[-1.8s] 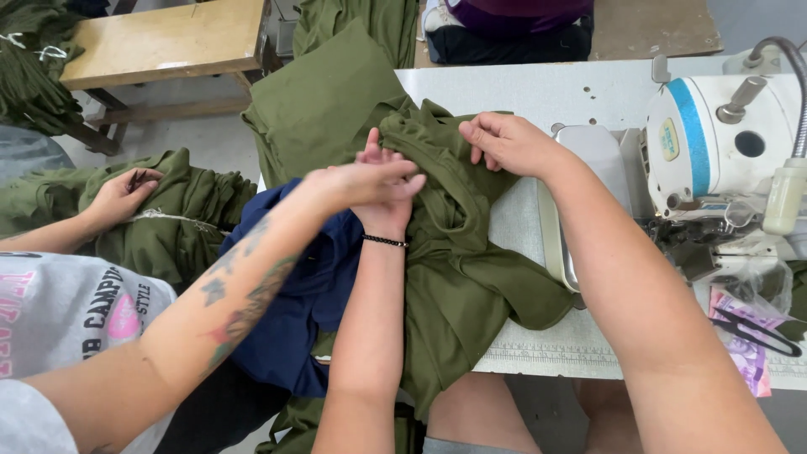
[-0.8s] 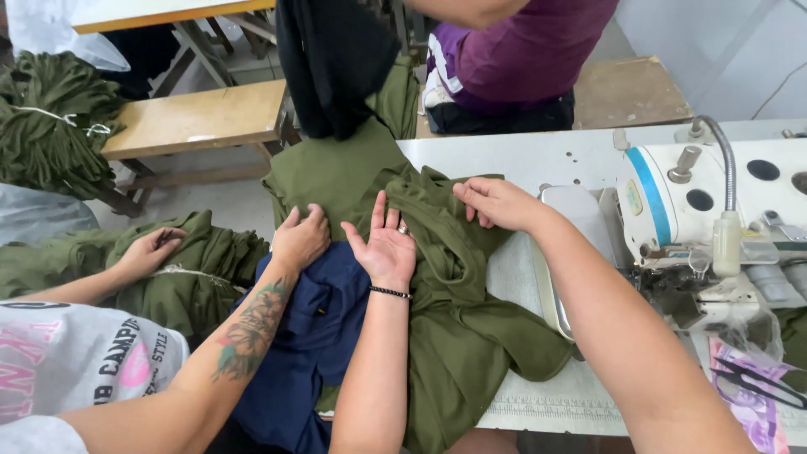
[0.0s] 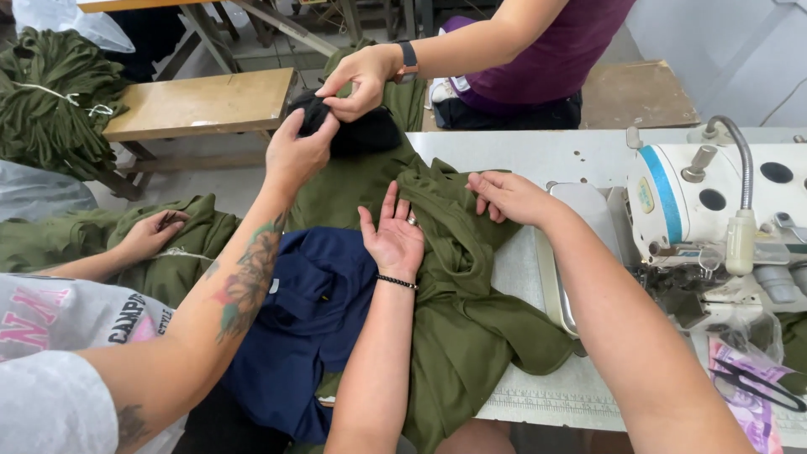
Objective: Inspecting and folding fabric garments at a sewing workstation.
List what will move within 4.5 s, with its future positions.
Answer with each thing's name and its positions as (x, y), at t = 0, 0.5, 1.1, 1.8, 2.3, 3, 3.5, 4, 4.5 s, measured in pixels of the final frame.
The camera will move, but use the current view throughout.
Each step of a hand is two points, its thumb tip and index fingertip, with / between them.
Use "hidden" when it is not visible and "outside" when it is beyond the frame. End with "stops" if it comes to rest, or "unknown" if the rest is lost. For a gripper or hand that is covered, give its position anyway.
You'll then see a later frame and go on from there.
right hand: (467, 170)/(475, 204) (461, 174)/(473, 204) (460, 176)/(466, 198) (505, 205)/(528, 173) (584, 331)/(608, 300) (463, 192)/(474, 144) (447, 210)/(444, 182) (451, 219)/(453, 199) (456, 211)/(457, 196)

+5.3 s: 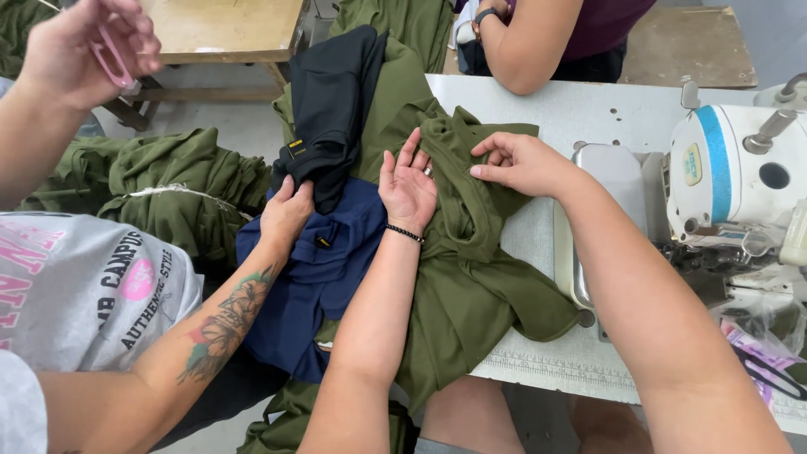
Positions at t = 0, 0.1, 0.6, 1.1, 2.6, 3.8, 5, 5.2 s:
olive green shirt: (469, 259) (469, 259) (469, 259) (469, 259) (469, 259) (469, 259) (466, 245) (466, 241)
left hand: (385, 152)/(417, 128) (386, 151)/(418, 128) (386, 152)/(419, 128) (387, 150)/(419, 127) (389, 151)/(420, 127) (392, 150)/(422, 127) (428, 152)/(422, 132) (450, 157)/(436, 135)
right hand: (476, 172)/(476, 155) (477, 172)/(476, 155) (478, 176)/(477, 162) (479, 178)/(477, 165) (483, 182)/(485, 176) (483, 184)/(484, 174) (505, 200)/(512, 185) (531, 218)/(536, 214)

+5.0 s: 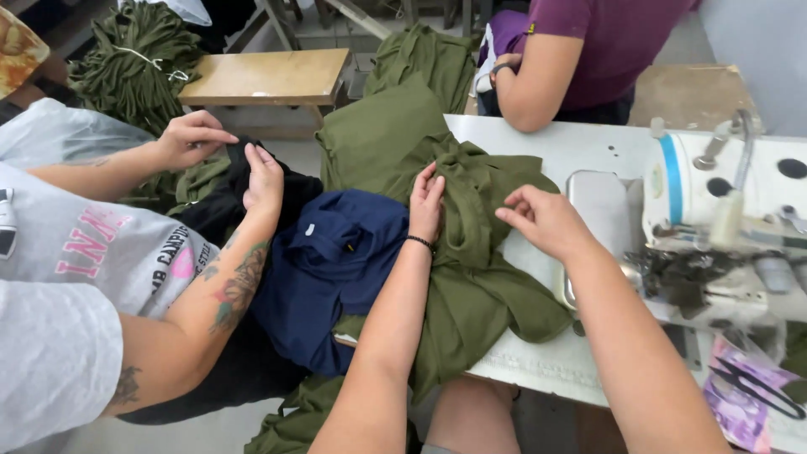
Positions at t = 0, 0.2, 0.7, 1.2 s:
left hand: (441, 180)/(437, 164) (460, 185)/(449, 167) (462, 324)/(436, 288) (457, 307)/(443, 288)
right hand: (501, 217)/(509, 206) (522, 232)/(526, 228) (510, 229)/(521, 229) (507, 229)/(518, 227)

